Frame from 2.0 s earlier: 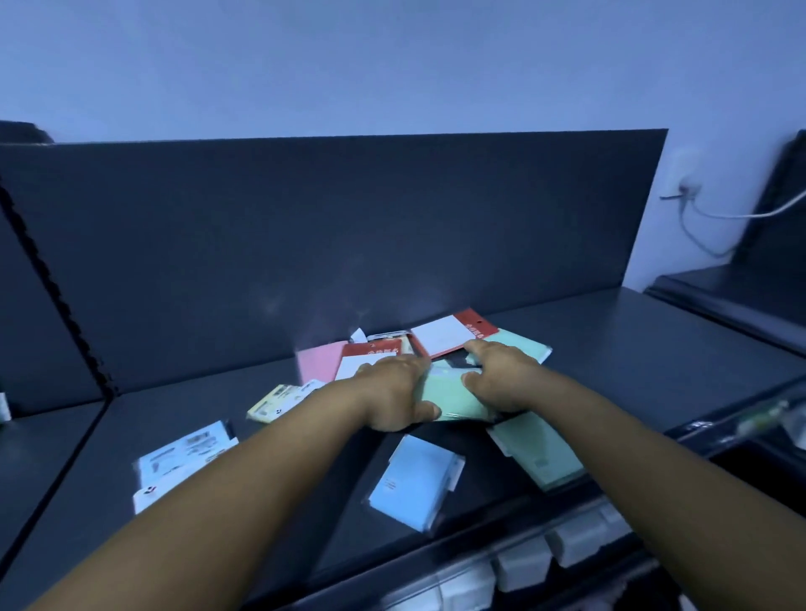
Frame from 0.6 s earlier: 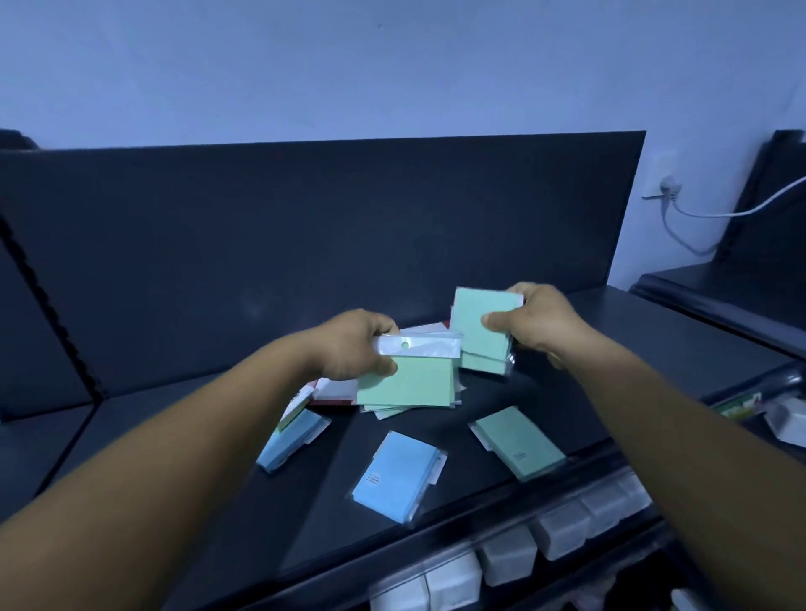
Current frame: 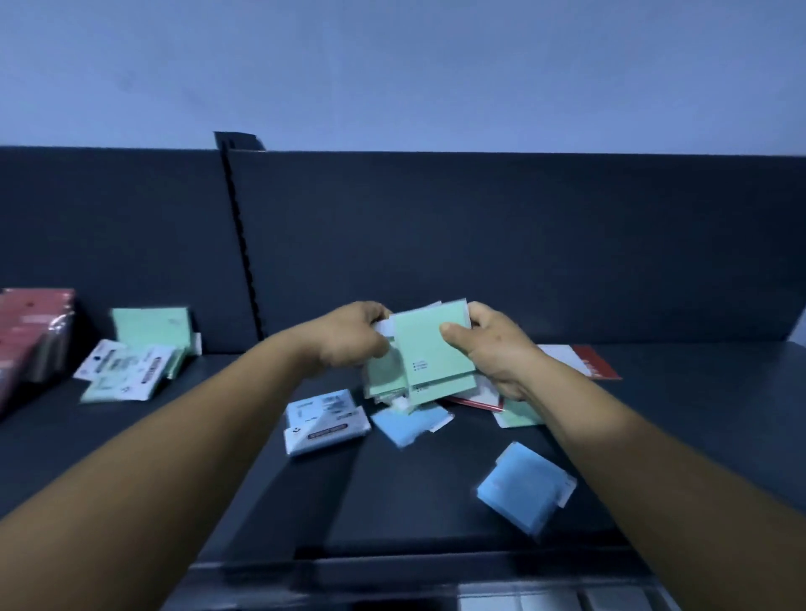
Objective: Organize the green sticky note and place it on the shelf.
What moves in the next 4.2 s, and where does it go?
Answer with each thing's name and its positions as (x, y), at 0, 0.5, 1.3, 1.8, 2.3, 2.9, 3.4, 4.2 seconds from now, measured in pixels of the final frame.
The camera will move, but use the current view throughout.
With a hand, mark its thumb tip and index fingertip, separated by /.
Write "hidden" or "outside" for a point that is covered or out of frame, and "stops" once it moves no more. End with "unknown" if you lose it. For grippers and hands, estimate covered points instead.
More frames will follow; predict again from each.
green sticky note packs: (385, 368) (156, 365) (117, 368) (117, 368) (117, 368) hidden hidden hidden
green sticky note packs: (435, 349) (212, 351) (104, 391) stops
green sticky note pack: (519, 413) (519, 413) (519, 413) (519, 413) (519, 413) (519, 413) (580, 413) (564, 401)
green sticky note pack: (667, 492) (667, 492) (667, 492) (667, 492) (667, 492) (667, 492) (668, 463) (587, 386)
left hand: (382, 348)/(400, 336) (189, 344)/(160, 332) (112, 362)/(104, 328) (241, 368)/(245, 325) (433, 383)/(420, 342) (548, 422)/(533, 403) (576, 440)/(558, 392) (566, 384)/(560, 348)
right hand: (441, 326)/(440, 321) (217, 328)/(223, 333) (129, 365)/(167, 340) (258, 362)/(291, 330) (440, 370)/(450, 345) (608, 495)/(610, 449) (634, 464)/(649, 415) (580, 397)/(591, 366)

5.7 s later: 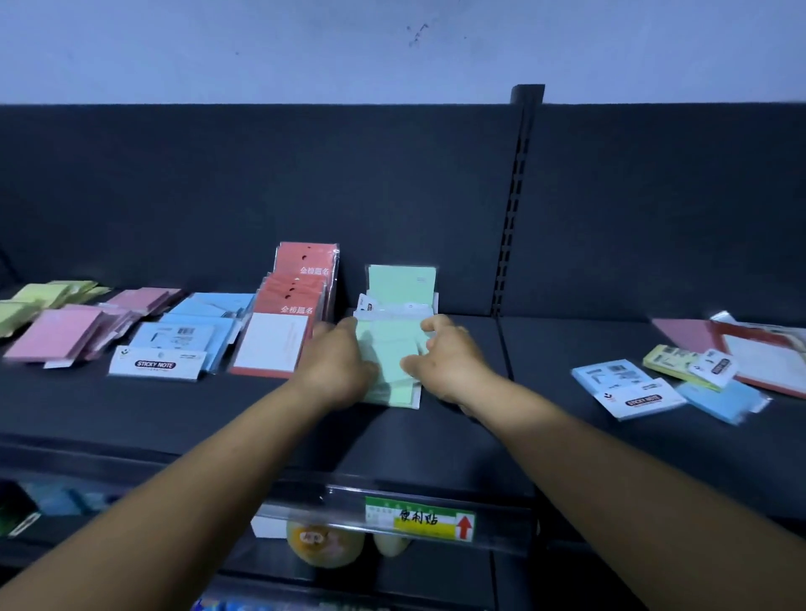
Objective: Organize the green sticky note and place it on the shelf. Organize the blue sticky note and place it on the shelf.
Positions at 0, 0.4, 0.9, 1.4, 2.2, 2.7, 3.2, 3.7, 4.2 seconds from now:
green sticky note pack: (388, 375) (368, 376) stops
blue sticky note packs with white label: (627, 388) (627, 388) (627, 388) (663, 390) (739, 426) outside outside (803, 444) (690, 381)
blue sticky note pack: (723, 399) (723, 399) (723, 399) (710, 397) (745, 382) (805, 417) (787, 415) (763, 403) (633, 350)
blue sticky note pack: outside outside outside outside outside outside outside outside (675, 360)
left hand: (371, 362)/(364, 337) (441, 341)/(430, 293) (623, 393)/(601, 329) (703, 416)/(645, 368) (696, 367)/(712, 386) (801, 406)/(805, 390) (792, 398)/(780, 377) (796, 421)/(765, 365) (642, 366)/(601, 341)
right hand: (406, 356)/(421, 320) (449, 343)/(463, 299) (633, 382)/(644, 332) (726, 401)/(745, 377) (797, 371)/(783, 387) outside outside (786, 416)/(779, 378) (648, 359)/(637, 337)

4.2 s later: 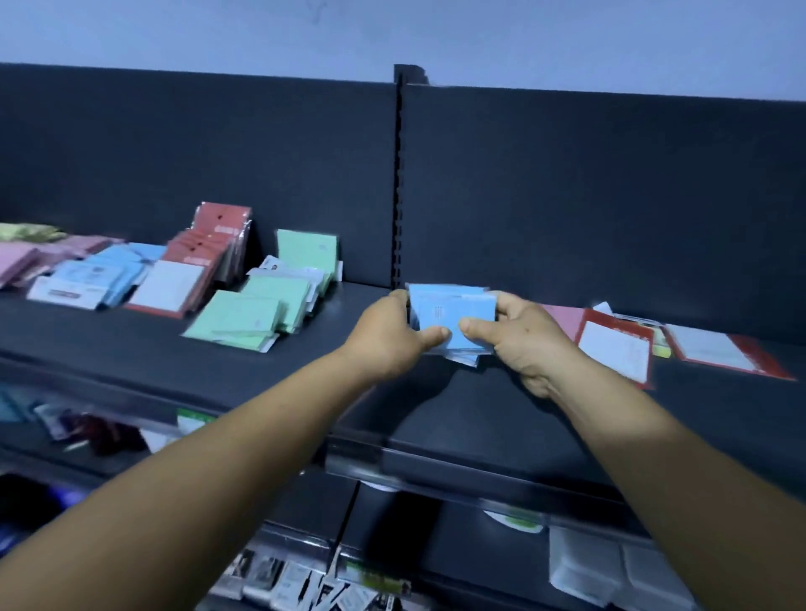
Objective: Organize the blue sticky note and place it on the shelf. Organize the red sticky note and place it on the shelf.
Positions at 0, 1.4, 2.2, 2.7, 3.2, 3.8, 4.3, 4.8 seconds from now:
blue sticky note packs with white label: (453, 338) outside outside outside hidden hidden hidden hidden
blue sticky note pack: (448, 315) (18, 275) (3, 283) outside hidden hidden hidden hidden
blue sticky note pack: (453, 320) (10, 270) (25, 282) stops
red and white sticky note pack: (615, 348) (615, 348) (615, 348) (615, 348) (615, 348) (615, 348) (615, 348) (641, 368)
left hand: (447, 329)/(428, 306) outside (48, 268)/(65, 234) (168, 318)/(201, 286) (390, 369)/(407, 323) (574, 360)/(578, 329) (632, 377)/(628, 356) (660, 383)/(648, 368)
right hand: (458, 324)/(457, 305) (24, 273)/(39, 282) (70, 270)/(120, 251) (178, 316)/(234, 296) (398, 363)/(448, 337) (593, 358)/(627, 343) (666, 354)/(693, 331) (715, 373)/(718, 377)

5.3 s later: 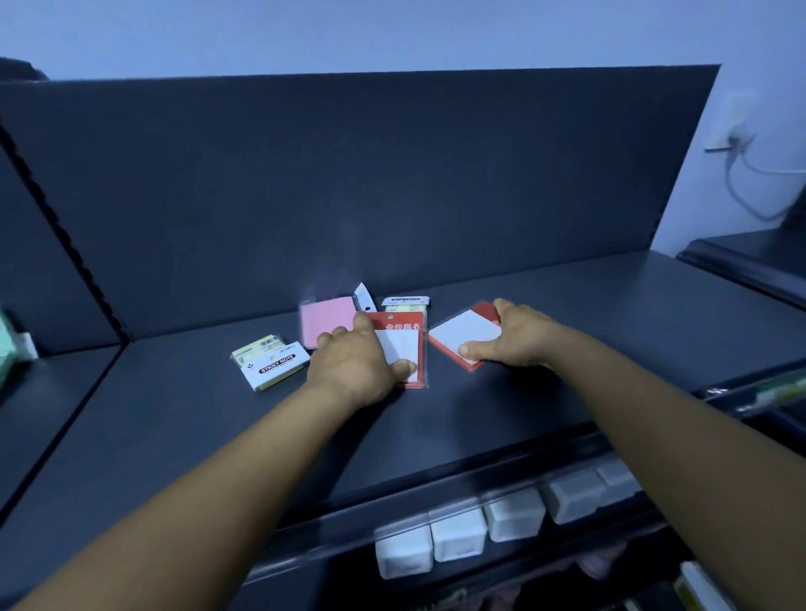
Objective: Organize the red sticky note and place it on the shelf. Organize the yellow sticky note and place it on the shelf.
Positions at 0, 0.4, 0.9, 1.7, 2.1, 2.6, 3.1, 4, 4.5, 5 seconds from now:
red and white sticky note pack: (395, 349) (396, 343) (376, 353) (326, 302) (124, 350) outside outside outside outside hidden
red and white sticky note pack: (470, 335) (486, 325) (439, 338) (329, 291) (100, 346) outside outside outside stops
left hand: (410, 361)/(362, 317) (376, 336)/(370, 337) (390, 315)/(379, 343) (297, 286)/(285, 303) (37, 371)/(49, 361) outside outside outside outside (258, 387)/(265, 330)
right hand: (457, 349)/(495, 312) (509, 301)/(499, 273) (439, 297)/(433, 287) (344, 297)/(342, 280) (123, 340)/(126, 317) outside outside outside outside/(41, 392) (299, 355)/(323, 313)

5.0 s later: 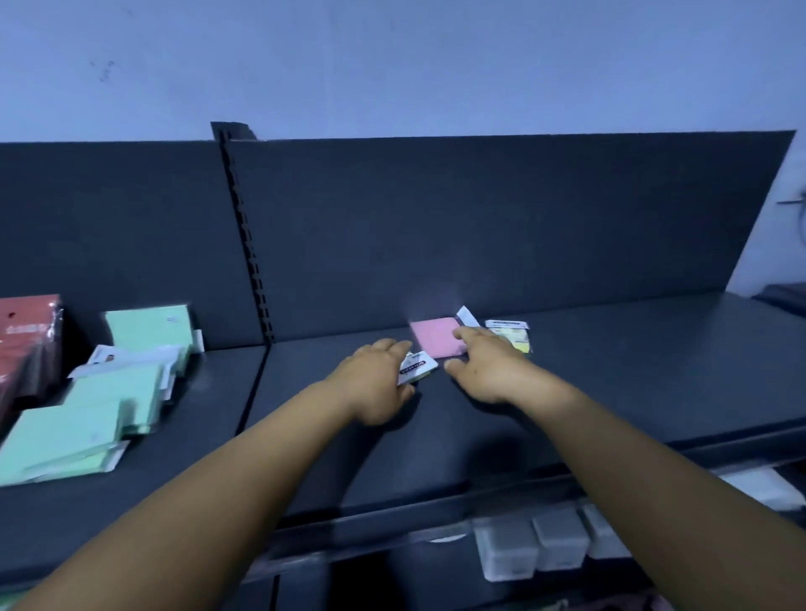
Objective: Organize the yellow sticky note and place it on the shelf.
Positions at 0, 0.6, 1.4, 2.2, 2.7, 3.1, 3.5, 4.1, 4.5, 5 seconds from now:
yellow sticky note pack: (414, 367) (421, 371) (387, 348) outside outside outside outside outside outside outside
yellow sticky note pack: (509, 335) (502, 345) (431, 351) outside outside outside outside outside outside outside
left hand: (411, 383)/(408, 337) (416, 387)/(422, 374) (383, 339)/(387, 345) outside outside outside outside outside outside outside
right hand: (444, 359)/(454, 327) (497, 341)/(511, 336) (441, 353)/(430, 340) outside outside outside outside outside outside outside

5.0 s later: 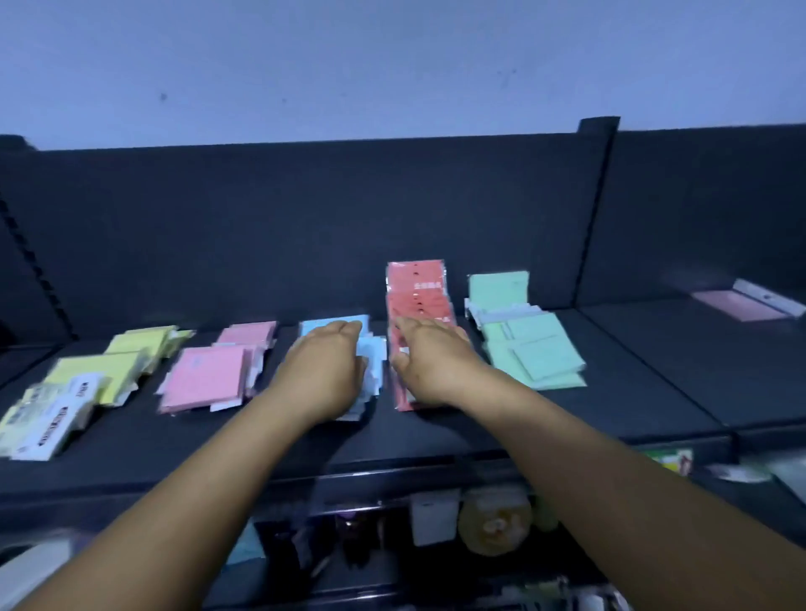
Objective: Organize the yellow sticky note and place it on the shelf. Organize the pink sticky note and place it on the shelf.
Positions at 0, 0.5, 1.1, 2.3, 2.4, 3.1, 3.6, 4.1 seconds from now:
pink sticky note pack: (740, 304) (740, 304) (740, 304) (719, 313) (718, 317) (722, 314) (596, 365) (405, 381)
left hand: (363, 352)/(357, 317) (639, 343)/(614, 304) (764, 318)/(752, 291) (737, 334)/(709, 323) (736, 339)/(706, 329) (711, 353)/(670, 324) (565, 387)/(530, 344) (369, 397)/(353, 387)
right hand: (390, 348)/(394, 312) (665, 344)/(658, 303) (783, 321)/(802, 292) (720, 321)/(739, 312) (720, 326)/(739, 317) (727, 304)/(715, 292) (592, 327)/(580, 314) (402, 341)/(397, 326)

